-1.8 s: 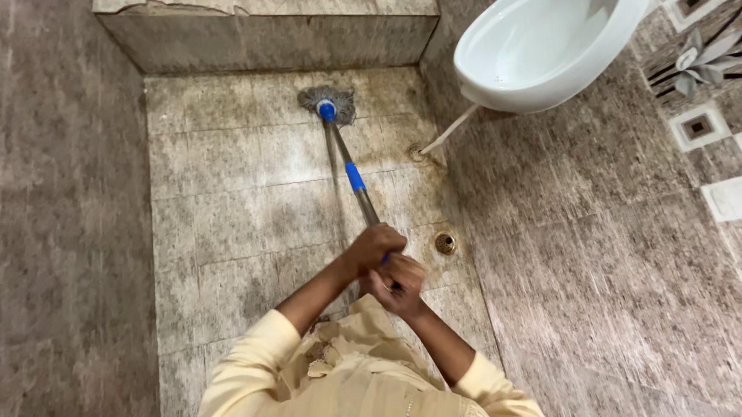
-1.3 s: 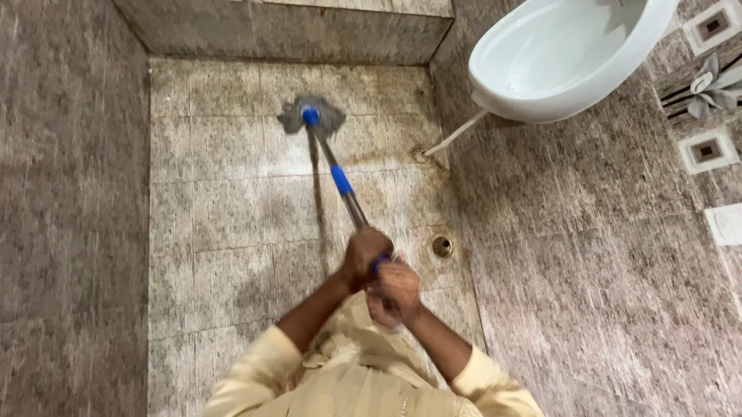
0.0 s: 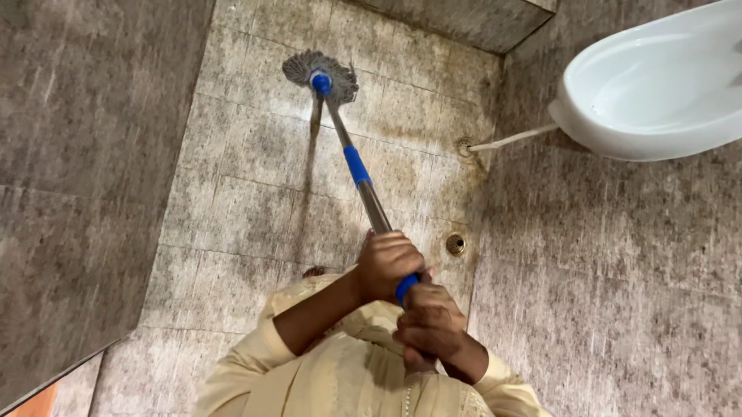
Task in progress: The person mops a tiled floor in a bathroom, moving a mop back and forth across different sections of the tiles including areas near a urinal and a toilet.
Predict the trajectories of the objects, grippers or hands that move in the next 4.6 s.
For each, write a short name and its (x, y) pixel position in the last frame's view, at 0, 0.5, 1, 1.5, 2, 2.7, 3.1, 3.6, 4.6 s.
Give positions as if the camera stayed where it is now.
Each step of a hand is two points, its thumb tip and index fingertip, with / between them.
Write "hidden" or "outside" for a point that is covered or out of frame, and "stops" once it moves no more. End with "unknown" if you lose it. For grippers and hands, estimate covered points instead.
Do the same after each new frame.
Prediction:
mop with blue-trimmed metal handle and gray head: (356, 164) (346, 139) (319, 148) (320, 191) (335, 110) (338, 55) (364, 90) (330, 30) (372, 78)
left hand: (433, 269)/(420, 265) (395, 234)/(388, 226) (372, 228)/(364, 225) (403, 292)/(395, 283) (386, 198)/(387, 186) (388, 135)/(382, 132) (431, 165)/(424, 167) (374, 107)/(370, 102) (427, 157)/(424, 148)
right hand: (403, 328)/(403, 321) (368, 264)/(369, 263) (341, 264)/(342, 265) (385, 355)/(376, 349) (375, 219)/(370, 221) (392, 157)/(389, 155) (412, 195)/(417, 198) (381, 129)/(379, 121) (424, 178)/(428, 178)

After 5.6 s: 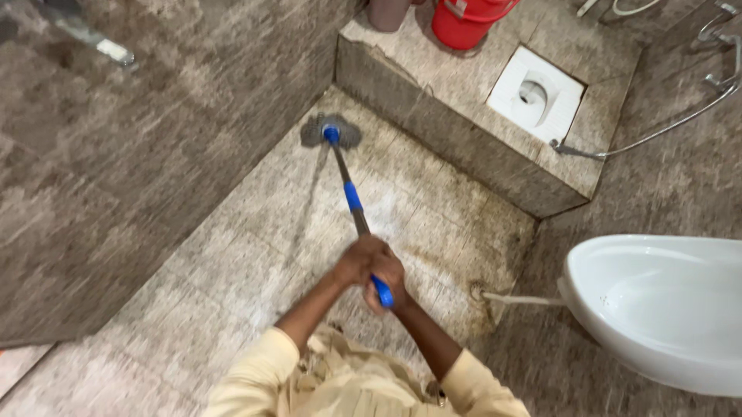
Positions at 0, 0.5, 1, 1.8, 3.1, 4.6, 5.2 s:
mop with blue-trimmed metal handle and gray head: (352, 197) (352, 250) (331, 241) (251, 390) (320, 326) (347, 324) (358, 359)
left hand: (386, 271)/(387, 256) (415, 339)/(412, 322) (378, 308)/(379, 301) outside (345, 395)/(355, 378) (355, 400)/(359, 387) outside
right hand: (368, 279)/(370, 278) (391, 369)/(391, 377) (350, 329)/(349, 328) outside outside outside outside

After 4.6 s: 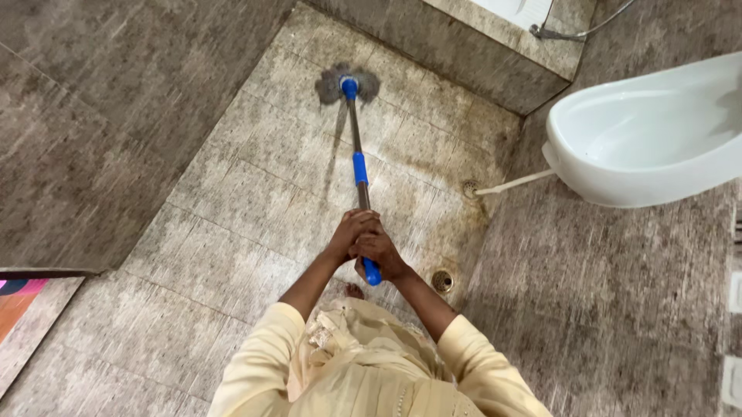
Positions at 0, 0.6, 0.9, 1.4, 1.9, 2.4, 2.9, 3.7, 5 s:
mop with blue-trimmed metal handle and gray head: (359, 168) (375, 200) (377, 186) (394, 206) (411, 230) (410, 196) (422, 244) (475, 169) (513, 93)
left hand: (376, 241)/(378, 230) (398, 264)/(393, 266) (388, 257)/(384, 257) (416, 263)/(412, 268) (434, 310)/(431, 314) (414, 256)/(411, 257) (447, 338)/(428, 331) (488, 240)/(481, 240) (488, 149)/(491, 148)
right hand: (357, 252)/(352, 252) (363, 304)/(362, 296) (358, 296)/(360, 287) (377, 299)/(379, 295) (403, 349)/(401, 350) (384, 292)/(381, 286) outside/(418, 410) (453, 284)/(448, 277) (459, 158)/(459, 152)

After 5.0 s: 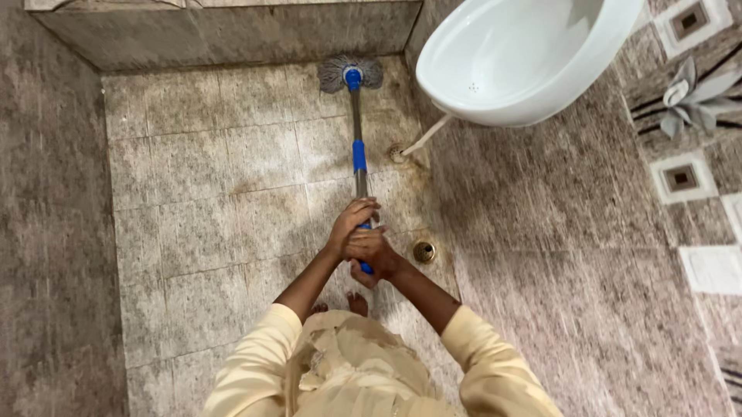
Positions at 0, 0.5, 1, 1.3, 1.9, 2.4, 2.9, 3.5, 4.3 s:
mop with blue-trimmed metal handle and gray head: (359, 156) (382, 185) (400, 169) (394, 189) (397, 177) (388, 124) (400, 126) (394, 171) (393, 180)
left hand: (376, 221)/(377, 217) (402, 254)/(402, 259) (412, 269)/(416, 253) (413, 280)/(407, 276) (422, 274)/(412, 267) (395, 205)/(396, 195) (406, 204)/(406, 201) (416, 268)/(410, 267) (405, 268)/(404, 267)
right hand: (355, 265)/(350, 261) (371, 299)/(370, 296) (397, 287)/(392, 281) (388, 306)/(383, 302) (402, 312)/(401, 312) (368, 208)/(379, 214) (376, 216)/(390, 225) (380, 293)/(389, 300) (364, 294)/(372, 296)

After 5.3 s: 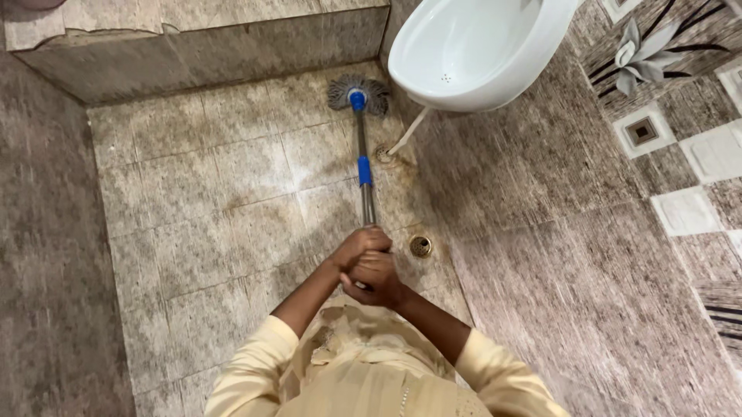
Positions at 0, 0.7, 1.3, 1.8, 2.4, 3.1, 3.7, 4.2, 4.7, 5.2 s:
mop with blue-trimmed metal handle and gray head: (364, 170) (333, 191) (321, 215) (357, 326) outside outside outside outside outside outside
left hand: (385, 258)/(380, 250) (367, 279)/(356, 272) (361, 298)/(349, 295) (422, 416)/(406, 407) outside outside outside outside outside outside
right hand: (342, 273)/(350, 276) (317, 301)/(327, 307) (310, 331)/(319, 334) outside outside outside outside outside outside outside

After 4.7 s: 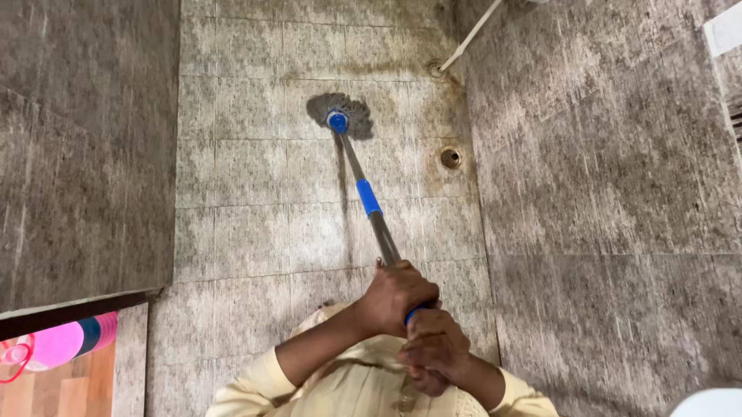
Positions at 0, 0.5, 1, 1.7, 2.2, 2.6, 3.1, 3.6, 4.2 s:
mop with blue-trimmed metal handle and gray head: (368, 197) (352, 196) (336, 215) (324, 207) (325, 262) (303, 205) (308, 249) (307, 252) (302, 236)
left hand: (427, 313)/(425, 303) (405, 278)/(400, 276) (386, 300)/(384, 297) (373, 284)/(372, 281) (401, 350)/(394, 353) (368, 284)/(365, 282) (379, 319)/(378, 312) (386, 334)/(384, 333) (380, 309)/(376, 306)
right hand: (402, 351)/(404, 343) (360, 313)/(352, 306) (349, 346)/(346, 346) (335, 332)/(336, 330) outside/(366, 406) (336, 305)/(332, 304) (342, 361)/(332, 337) (353, 370)/(347, 326) (353, 335)/(347, 296)

